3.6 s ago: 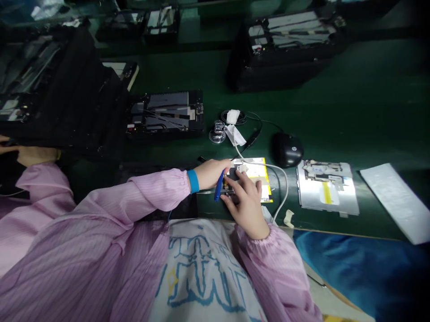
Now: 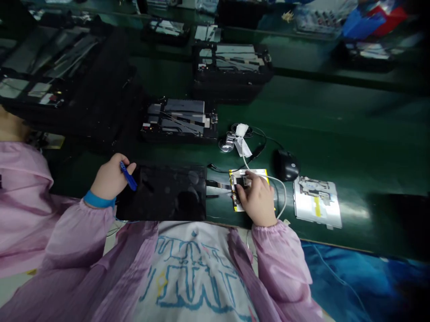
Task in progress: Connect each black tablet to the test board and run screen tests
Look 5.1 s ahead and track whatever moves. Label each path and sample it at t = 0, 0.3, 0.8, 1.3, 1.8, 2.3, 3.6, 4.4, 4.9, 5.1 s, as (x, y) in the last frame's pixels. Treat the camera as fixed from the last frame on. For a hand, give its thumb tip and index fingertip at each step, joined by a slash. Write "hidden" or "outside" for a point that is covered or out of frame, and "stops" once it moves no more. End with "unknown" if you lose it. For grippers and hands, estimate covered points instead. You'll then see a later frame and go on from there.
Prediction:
black tablet: (162, 193) (159, 196) (150, 202) (142, 204) (140, 205) (129, 215) (147, 205) (152, 201) stops
blue pen: (128, 176) (126, 180) (118, 174) (121, 176) (123, 177) (111, 178) stops
yellow-edged test board: (250, 190) (247, 191) (241, 196) stops
clear protective film: hidden hidden hidden hidden hidden (161, 205) (216, 188) (151, 221) (222, 170) (229, 166)
left hand: (133, 165)/(127, 164) (130, 168)/(124, 168) (133, 161)/(127, 164) (136, 163)/(129, 166) (135, 163)/(130, 166) (119, 161)/(122, 164) (128, 162)/(124, 165) (128, 159)/(124, 162) stops
right hand: (237, 184)/(245, 174) (236, 185)/(246, 174) (183, 203)/(192, 178) (166, 225)/(162, 199) (159, 230)/(146, 211) (135, 170)/(138, 169) (243, 181)/(241, 177) (136, 312)/(113, 260) (243, 123)/(222, 133) (247, 108)/(234, 123)

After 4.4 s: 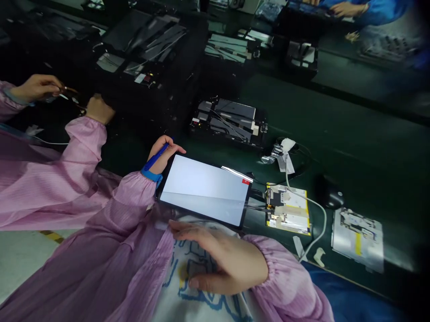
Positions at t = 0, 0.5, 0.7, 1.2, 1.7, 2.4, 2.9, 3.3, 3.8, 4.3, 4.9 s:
clear protective film: (208, 210) (278, 177) (289, 175) (251, 184) (205, 207) hidden hidden hidden hidden hidden hidden
right hand: (194, 296)/(174, 239) (319, 133)/(297, 139) (337, 118)/(313, 131) (282, 150)/(266, 152) (188, 248)/(174, 209) (205, 202)/(199, 197) (242, 216)/(254, 184) (238, 218)/(247, 184) (238, 217)/(248, 183) (209, 220)/(204, 206) (209, 219)/(202, 210)

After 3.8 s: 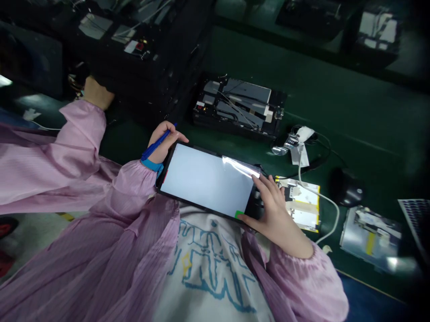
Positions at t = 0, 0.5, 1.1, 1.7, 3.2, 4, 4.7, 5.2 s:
blue pen: (157, 144) (158, 147) (159, 146) hidden (165, 135) (164, 137) (163, 137) (160, 139)
white USB cable: (337, 207) (337, 207) (337, 207) (339, 205) (351, 208) (348, 208) (341, 208) (333, 206)
right hand: (240, 210)/(253, 176) (210, 213)/(204, 199) (209, 212)/(202, 203) (295, 167)/(301, 162) (263, 192)/(257, 202) (256, 193)/(254, 203) (255, 192)/(253, 201) (255, 200)/(250, 199)

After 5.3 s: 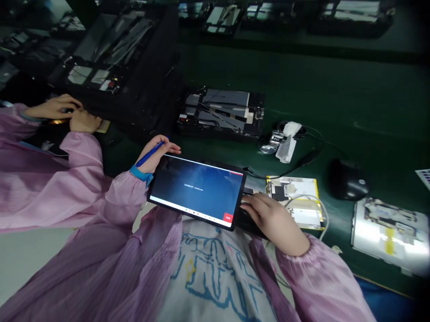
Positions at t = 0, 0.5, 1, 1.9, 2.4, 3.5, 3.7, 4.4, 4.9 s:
black tablet: (196, 191) (194, 187) (194, 184) (195, 179) (196, 181) (196, 188) (195, 188) (193, 191) (192, 193)
white USB cable: (321, 203) (325, 200) (332, 197) (341, 205) (341, 208) (328, 204) stops
black adapter cable: (307, 159) (307, 159) (307, 158) (290, 161) (290, 161) (290, 161) (290, 161) hidden hidden
left hand: (171, 142)/(168, 144) (171, 142)/(166, 142) (170, 145)/(166, 143) (170, 141)/(165, 138) (170, 141)/(164, 139) (165, 144)/(164, 146) (165, 145)/(164, 146) (162, 145)/(164, 149) (161, 145)/(165, 150)
right hand: (242, 205)/(240, 202) (242, 203)/(238, 197) (251, 182)/(253, 171) (249, 193)/(247, 193) (246, 194)/(248, 197) (241, 200)/(239, 198) (241, 200)/(239, 198) (231, 168)/(251, 144) (157, 224)/(157, 192)

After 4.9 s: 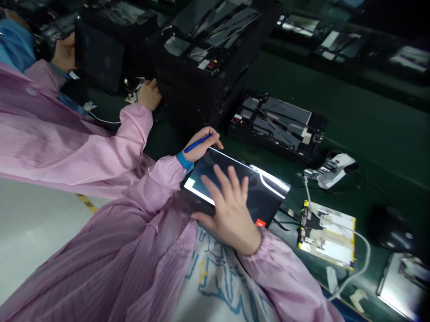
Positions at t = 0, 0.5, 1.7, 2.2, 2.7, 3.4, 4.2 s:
black tablet: (236, 191) (234, 191) (238, 179) stops
blue pen: (198, 142) (199, 144) (196, 133) (197, 134) stops
left hand: (220, 133)/(215, 140) (222, 135)/(217, 140) (217, 124)/(214, 133) (221, 127)/(215, 132) (221, 127)/(215, 132) stops
right hand: (194, 211)/(203, 179) (235, 219)/(237, 209) (245, 219)/(284, 213) (247, 219)/(289, 212) (248, 220)/(288, 211) (252, 223)/(273, 217) (252, 225)/(263, 224)

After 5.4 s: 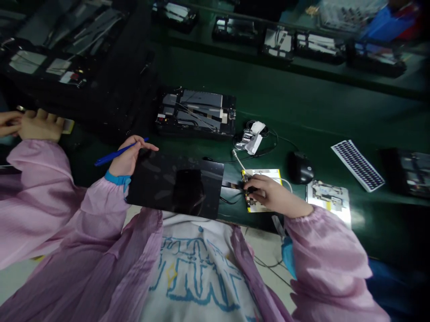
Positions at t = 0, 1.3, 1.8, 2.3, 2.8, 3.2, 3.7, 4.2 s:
blue pen: (121, 152) (121, 151) (118, 158) (88, 206) (112, 215) (164, 197) (186, 203) (178, 200)
left hand: (142, 140)/(143, 144) (143, 140)/(143, 143) (147, 153)/(137, 147) (110, 180)/(101, 187) (131, 202)/(162, 202) (195, 195)/(193, 199) (204, 204)/(203, 206) (203, 199)/(193, 200)
right hand: (251, 192)/(244, 192) (254, 194)/(253, 194) (249, 193)/(251, 193) (229, 199)/(218, 193) (202, 191)/(201, 175) (228, 183)/(220, 185) (241, 149)/(237, 149) (207, 204)/(203, 204)

